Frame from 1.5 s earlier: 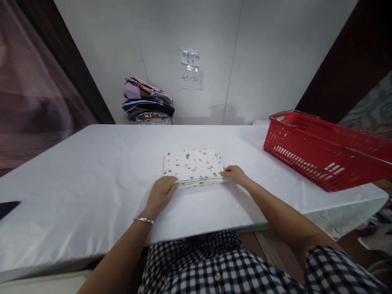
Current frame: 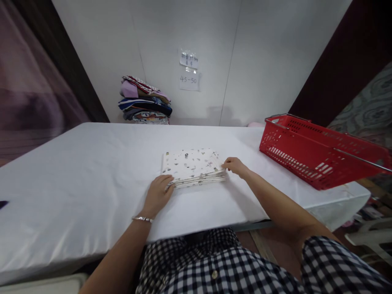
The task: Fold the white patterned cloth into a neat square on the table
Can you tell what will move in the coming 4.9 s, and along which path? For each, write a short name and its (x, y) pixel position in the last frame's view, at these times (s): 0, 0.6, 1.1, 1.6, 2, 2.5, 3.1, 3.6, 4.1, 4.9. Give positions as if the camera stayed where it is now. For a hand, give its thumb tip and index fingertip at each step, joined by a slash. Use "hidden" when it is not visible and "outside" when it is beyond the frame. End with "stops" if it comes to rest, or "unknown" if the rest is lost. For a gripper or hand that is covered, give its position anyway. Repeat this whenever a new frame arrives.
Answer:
left hand: (173, 184)/(175, 179) (172, 184)/(173, 177) (165, 184)/(168, 179) (199, 181)/(195, 167) (197, 174)/(199, 159) (168, 182)/(173, 177) (168, 184)/(170, 180) (163, 189)/(167, 185) (186, 184)/(184, 173) (192, 180)/(189, 170)
right hand: (222, 167)/(225, 167) (223, 170)/(225, 168) (219, 174)/(222, 170) (220, 160)/(219, 157) (223, 159)/(220, 155) (221, 171)/(220, 164) (222, 175)/(222, 167) (223, 175)/(220, 173) (206, 184)/(203, 173) (204, 165)/(206, 156)

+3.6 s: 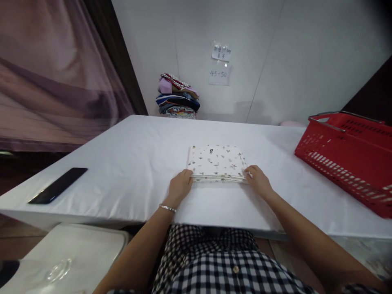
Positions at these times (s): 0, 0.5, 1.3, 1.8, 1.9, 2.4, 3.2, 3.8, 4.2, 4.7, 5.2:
white patterned cloth: (217, 163) (217, 162) (217, 161) (219, 164) (219, 164) (212, 161) stops
left hand: (189, 178)/(192, 175) (210, 178)/(208, 166) (216, 174)/(213, 164) (210, 166)/(207, 159) (199, 156)/(193, 152) (193, 149)/(186, 140) (195, 167)/(196, 166) (204, 171)/(206, 166) (204, 171)/(206, 166) (206, 169)/(206, 171) (204, 169)/(206, 170)
right hand: (248, 174)/(244, 172) (229, 181)/(227, 169) (228, 162)/(230, 153) (236, 161)/(237, 153) (237, 161)/(240, 153) (234, 165)/(238, 152) (227, 170)/(222, 165) (222, 175)/(218, 174) (222, 173)/(219, 174) (221, 175)/(219, 173) (224, 177)/(218, 171)

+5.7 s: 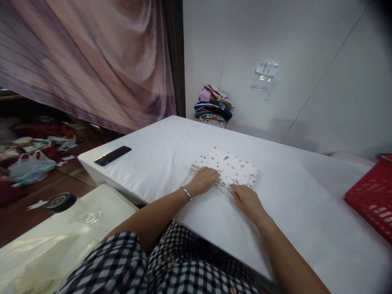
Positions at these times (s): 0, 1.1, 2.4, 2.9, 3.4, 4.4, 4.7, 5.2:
left hand: (215, 180)/(220, 178) (205, 176)/(211, 175) (219, 182)/(223, 179) (204, 172)/(208, 173) (204, 172)/(210, 169) (240, 186)/(240, 177) (242, 199)/(246, 190) (242, 198)/(247, 190)
right hand: (237, 193)/(230, 187) (234, 196)/(227, 192) (237, 192)/(230, 186) (236, 194)/(228, 188) (238, 196)/(227, 194) (254, 180)/(253, 183) (252, 180)/(252, 184) (252, 181)/(253, 188)

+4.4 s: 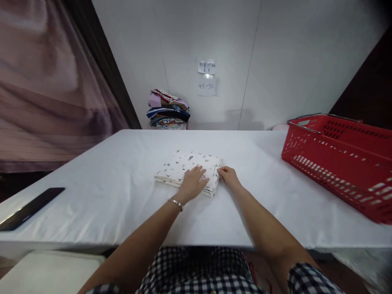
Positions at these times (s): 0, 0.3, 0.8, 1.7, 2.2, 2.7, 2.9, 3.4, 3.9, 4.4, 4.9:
left hand: (207, 180)/(205, 172) (211, 191)/(213, 181) (211, 190)/(214, 181) (211, 190)/(214, 181) stops

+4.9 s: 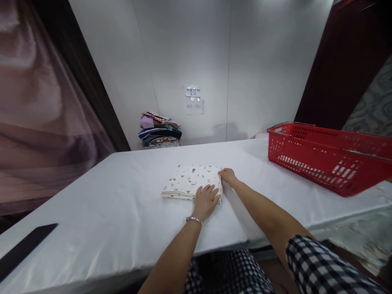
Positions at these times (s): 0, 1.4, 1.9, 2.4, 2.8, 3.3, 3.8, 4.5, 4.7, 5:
white patterned cloth: (194, 182) (192, 181) (194, 181) (195, 185) (196, 184) (195, 183) (183, 189) (194, 181) (200, 177) (200, 175)
left hand: (218, 195)/(219, 189) (218, 195)/(219, 190) (221, 200)/(221, 193) (196, 201)/(199, 201) (164, 189)/(157, 193) (170, 183)/(169, 187) unknown

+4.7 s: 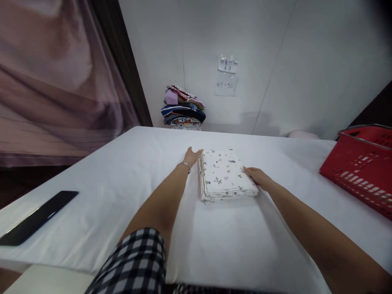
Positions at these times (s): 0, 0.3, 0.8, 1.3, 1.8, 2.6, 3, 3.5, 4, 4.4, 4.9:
white patterned cloth: (225, 174) (225, 173) (224, 179) (227, 184) (225, 180) stops
right hand: (242, 167)/(243, 172) (245, 174)/(248, 173) (244, 190)/(249, 183) (240, 201)/(236, 201) (236, 202)/(233, 202) (237, 203)/(232, 203) (236, 204)/(231, 202) (238, 204)/(233, 204) (236, 204)/(232, 204) (234, 207)/(231, 204) (235, 204)/(233, 204)

